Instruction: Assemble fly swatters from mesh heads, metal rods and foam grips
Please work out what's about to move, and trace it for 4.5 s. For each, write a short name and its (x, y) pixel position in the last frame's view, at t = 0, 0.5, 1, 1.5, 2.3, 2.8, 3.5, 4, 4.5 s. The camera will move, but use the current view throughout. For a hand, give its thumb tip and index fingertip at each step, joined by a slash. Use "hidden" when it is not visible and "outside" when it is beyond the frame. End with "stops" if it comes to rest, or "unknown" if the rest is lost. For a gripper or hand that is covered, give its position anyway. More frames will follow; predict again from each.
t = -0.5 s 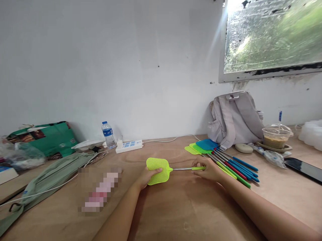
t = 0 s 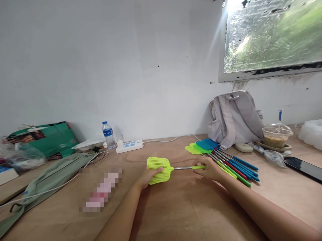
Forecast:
lime green fly swatter: (177, 169) (175, 169) (201, 141) (221, 152) (221, 152) (221, 152) (221, 152) (222, 152) (195, 147)
left hand: (164, 168)/(163, 165) (161, 167)/(162, 165) (141, 155)/(150, 154) (159, 169)/(157, 171) (173, 179)/(171, 182) (175, 178)/(164, 169) (155, 156)/(157, 163) (151, 159)/(153, 163) (160, 160)/(163, 163)
right hand: (194, 169)/(194, 169) (195, 170)/(195, 171) (210, 153)/(207, 150) (200, 161)/(199, 160) (181, 174)/(184, 177) (187, 176)/(191, 180) (196, 159)/(197, 161) (221, 152)/(222, 149) (201, 153)/(198, 151)

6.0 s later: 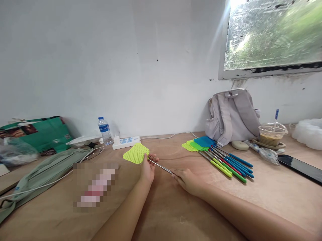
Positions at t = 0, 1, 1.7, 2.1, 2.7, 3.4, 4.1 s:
lime green fly swatter: (156, 164) (150, 162) (147, 164) (145, 164) (143, 165) (147, 164) (157, 161)
left hand: (146, 154)/(150, 155) (136, 152)/(140, 152) (130, 152)/(133, 155) (125, 152)/(129, 155) (119, 152)/(122, 155) (115, 153)/(117, 156) (141, 149)/(149, 145)

